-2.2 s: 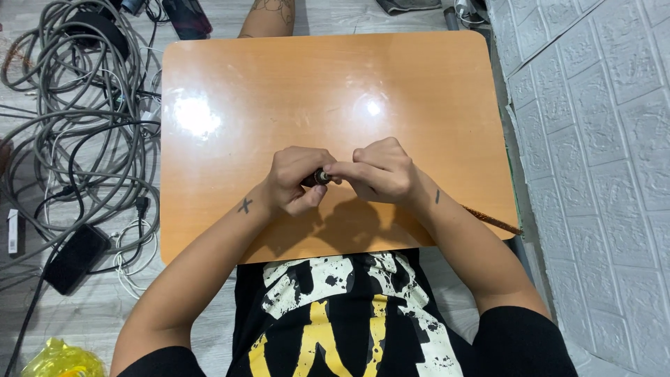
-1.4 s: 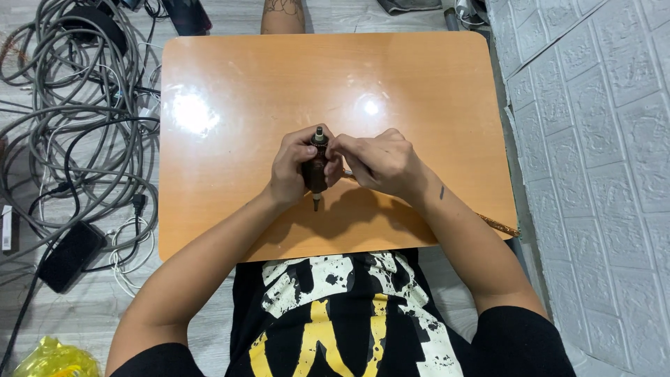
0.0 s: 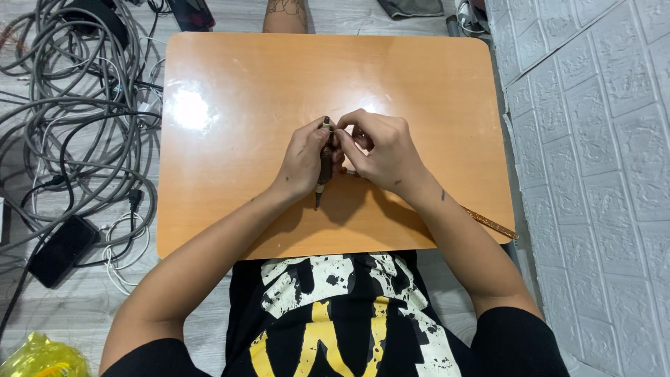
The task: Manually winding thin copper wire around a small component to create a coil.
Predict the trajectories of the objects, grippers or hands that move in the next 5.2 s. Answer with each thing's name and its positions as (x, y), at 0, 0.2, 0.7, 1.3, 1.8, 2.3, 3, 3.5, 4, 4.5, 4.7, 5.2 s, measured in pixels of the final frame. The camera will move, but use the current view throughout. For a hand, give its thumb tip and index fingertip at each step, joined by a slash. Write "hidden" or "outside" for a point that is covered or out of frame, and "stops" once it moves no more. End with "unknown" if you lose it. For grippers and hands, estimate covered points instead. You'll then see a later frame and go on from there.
copper-wrapped blade with teal tip: (439, 199) (439, 199) (439, 199) (439, 199) (439, 199) (439, 199) (439, 199) (439, 199) (438, 189) (439, 180) stops
left hand: (326, 125)/(336, 143) (323, 122)/(336, 141) (325, 121)/(336, 136) (324, 141)/(340, 135) (322, 127)/(342, 130) (323, 121)/(341, 127) (331, 137)/(343, 122) (330, 141)/(344, 129) (330, 138)/(346, 125) (340, 153)/(355, 144) stops
right hand: (341, 130)/(337, 127) (339, 132)/(335, 128) (342, 127)/(332, 120) (347, 124)/(337, 119) (348, 123)/(340, 120) (342, 149)/(334, 147) (342, 156)/(335, 154) (356, 133)/(357, 133) (350, 127)/(349, 124) (354, 132)/(338, 131) (356, 128)/(339, 123) (356, 131)/(345, 126)

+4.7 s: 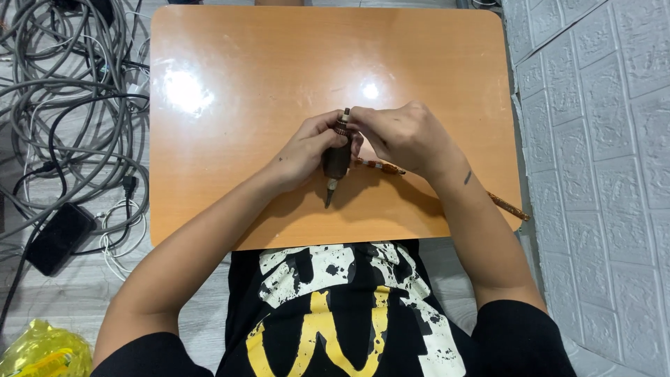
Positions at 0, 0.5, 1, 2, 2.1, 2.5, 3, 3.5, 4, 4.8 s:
dark motor armature with metal shaft: (337, 157) (335, 160) (332, 161) (329, 163) (328, 163) (327, 165) (324, 165) (323, 165) (329, 167) (333, 167)
left hand: (343, 139)/(361, 128) (342, 143)/(362, 134) (339, 149)/(363, 140) (334, 149)/(360, 140) (332, 148)/(359, 139) (327, 142)/(358, 135) (327, 139)/(359, 138) (330, 143)/(354, 143) (334, 152)/(360, 148) (337, 156)/(365, 142)
right hand: (361, 115)/(342, 108) (361, 117)/(349, 111) (362, 115)/(355, 114) (369, 98)/(364, 100) (369, 96)/(363, 98) (371, 96)/(365, 98) (371, 94)/(365, 97) (369, 95)/(365, 98) stops

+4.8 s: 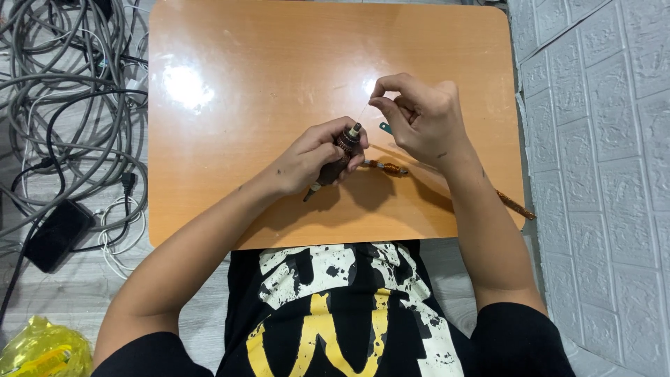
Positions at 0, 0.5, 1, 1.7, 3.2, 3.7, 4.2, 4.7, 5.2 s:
dark motor armature with metal shaft: (334, 164) (332, 160) (327, 158) (329, 152) (324, 148) (325, 145) stops
thin copper wire strand: (363, 113) (362, 109) (357, 109) (349, 118) (345, 108) (341, 113) (338, 116) hidden hidden
left hand: (338, 153)/(367, 139) (332, 149)/(354, 98) (335, 135)/(356, 131) (337, 125)/(354, 130) (329, 115)/(350, 106) (327, 111)/(344, 105) (327, 108)/(343, 104) (327, 108)/(341, 101) (332, 121)/(337, 101)
right hand: (376, 91)/(372, 97) (378, 89)/(372, 91) (379, 95)/(363, 95) (354, 116)/(353, 111) (357, 114)/(345, 109) (353, 116)/(343, 114) (351, 121)/(340, 118) (343, 129)/(337, 125) (344, 141)/(340, 138)

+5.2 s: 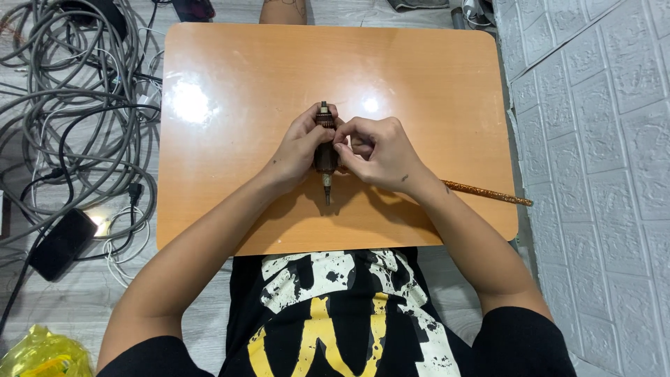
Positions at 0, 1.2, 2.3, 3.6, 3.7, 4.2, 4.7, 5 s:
left hand: (330, 132)/(335, 114) (333, 135)/(342, 120) (335, 137)/(346, 120) (326, 130)/(338, 112) (328, 130)/(340, 113) (335, 131)/(349, 110) (337, 132)/(353, 111) (338, 137)/(356, 108)
right hand: (341, 149)/(338, 146) (345, 133)/(335, 125) (347, 126)/(337, 124) (341, 133)/(341, 132) (341, 134)/(342, 134) (348, 131)/(347, 130) (350, 126)/(347, 124) (356, 117)/(352, 116)

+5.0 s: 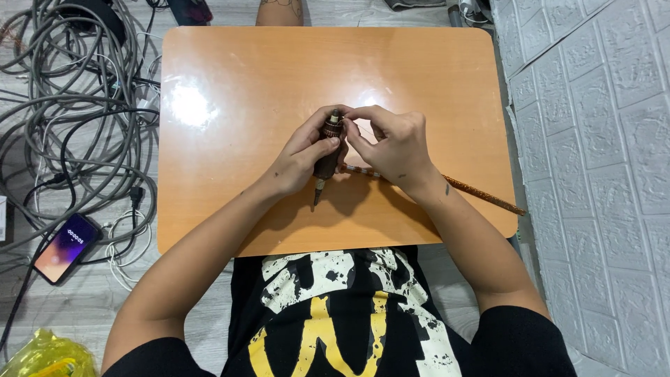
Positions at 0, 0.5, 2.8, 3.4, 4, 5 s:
dark motor armature with metal shaft: (327, 158) (326, 161) (319, 142) (319, 141) (320, 146) (315, 151)
copper-wrapped blade with teal tip: (444, 178) (444, 178) (444, 178) (459, 180) stops
left hand: (334, 139)/(352, 110) (333, 134)/(353, 110) (318, 120)/(321, 84) (317, 115)/(316, 88) (320, 126)/(321, 89) (317, 125)/(325, 87)
right hand: (352, 119)/(347, 118) (352, 116)/(349, 117) (558, 372)/outside (337, 110)/(336, 104) (346, 104)/(340, 101) (337, 109)/(333, 108)

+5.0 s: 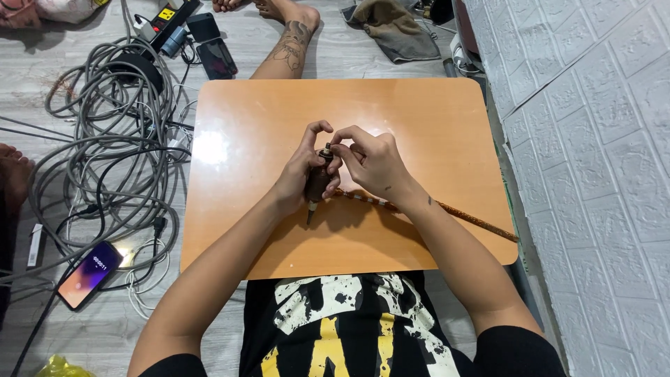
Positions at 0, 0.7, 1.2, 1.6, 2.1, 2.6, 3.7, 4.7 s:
copper-wrapped blade with teal tip: (443, 206) (443, 206) (443, 206) (443, 206) (443, 206) (443, 206) (429, 209) (428, 208)
left hand: (319, 160)/(327, 128) (317, 156)/(324, 125) (314, 149)/(330, 135) (316, 142)/(329, 141) (314, 148)/(326, 139) (324, 156)/(331, 148) (330, 161)/(338, 153) (323, 156)/(331, 148)
right hand: (336, 146)/(332, 145) (339, 145)/(328, 139) (341, 143)/(329, 143) (339, 146)/(330, 145) (332, 157)/(324, 151) (331, 163)/(329, 164) (341, 151)/(330, 147) (337, 152)/(326, 147)

